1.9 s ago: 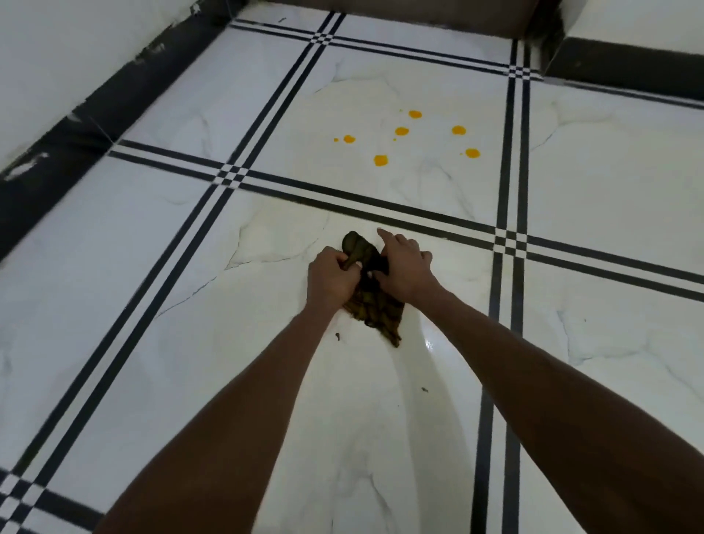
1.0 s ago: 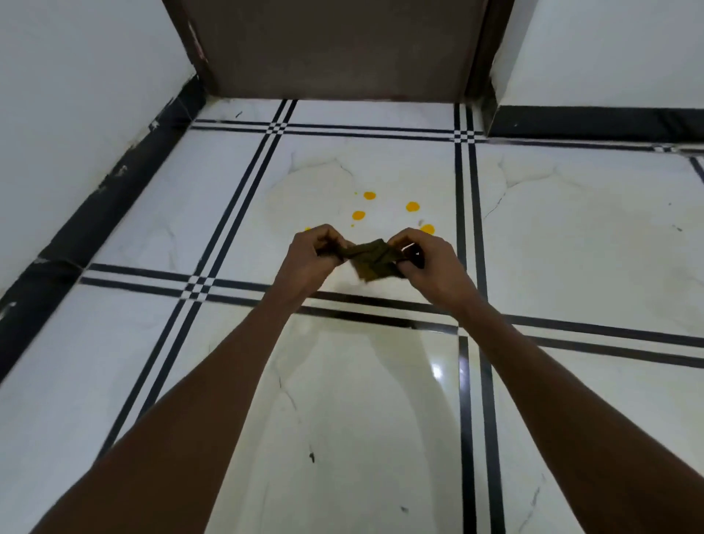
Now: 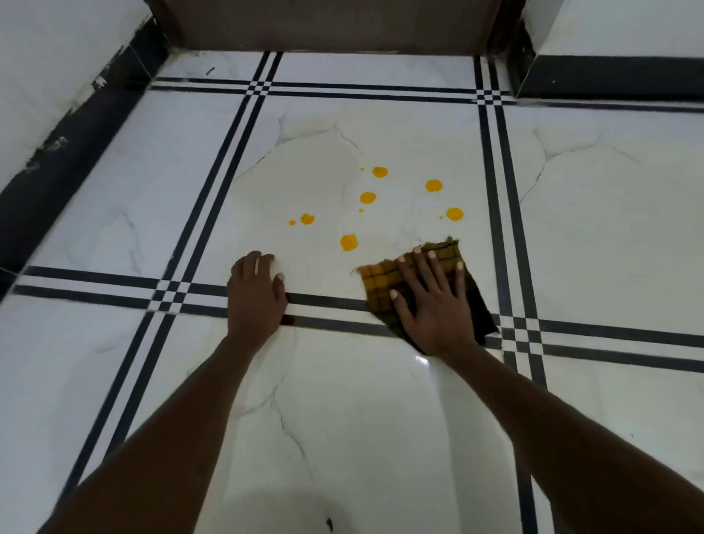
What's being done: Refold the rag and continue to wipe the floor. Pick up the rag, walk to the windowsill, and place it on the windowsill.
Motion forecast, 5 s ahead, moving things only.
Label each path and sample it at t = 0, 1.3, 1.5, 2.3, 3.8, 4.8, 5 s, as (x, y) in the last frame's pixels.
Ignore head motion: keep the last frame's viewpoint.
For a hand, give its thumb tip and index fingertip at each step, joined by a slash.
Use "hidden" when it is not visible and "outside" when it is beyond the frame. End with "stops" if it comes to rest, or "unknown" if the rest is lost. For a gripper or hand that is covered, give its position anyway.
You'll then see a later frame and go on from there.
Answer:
yellow and dark plaid rag: (427, 294) (370, 171) (309, 227) (354, 183) (364, 279) (370, 282) (342, 219)
left hand: (274, 281)/(265, 265) (276, 268)/(264, 242) (273, 268)/(257, 245) (276, 268)/(259, 243) (282, 267)/(267, 255) (348, 256)/(344, 244) (342, 197)/(342, 188)
right hand: (398, 294)/(406, 260) (345, 169)/(353, 151) (285, 243)/(275, 221) (324, 186)/(329, 168) (355, 274)/(345, 254) (373, 248)/(376, 247) (362, 163)/(337, 203)

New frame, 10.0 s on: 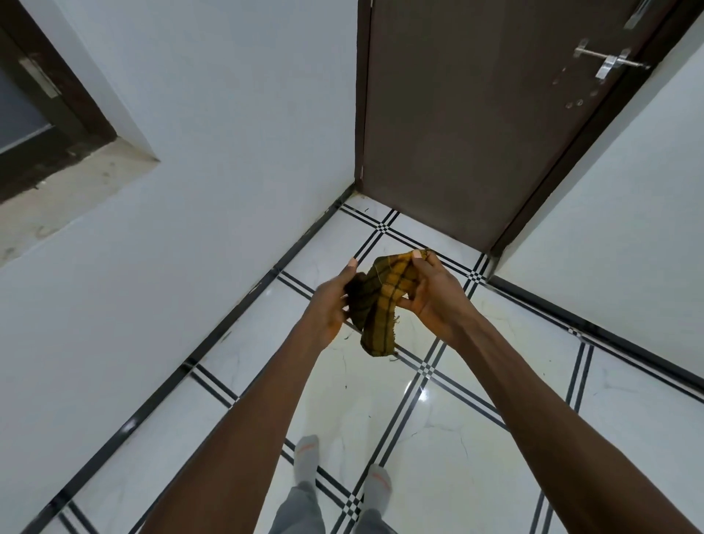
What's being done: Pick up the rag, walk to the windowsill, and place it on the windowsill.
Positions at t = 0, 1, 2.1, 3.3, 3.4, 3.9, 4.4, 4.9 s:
yellow and dark plaid rag: (383, 297) (394, 287) (407, 285) outside outside hidden hidden hidden
left hand: (354, 264)/(361, 278) (363, 275)/(363, 255) (391, 297)/(384, 264) outside outside unknown
right hand: (412, 257)/(400, 262) (430, 263)/(426, 255) (428, 292)/(427, 267) outside outside unknown

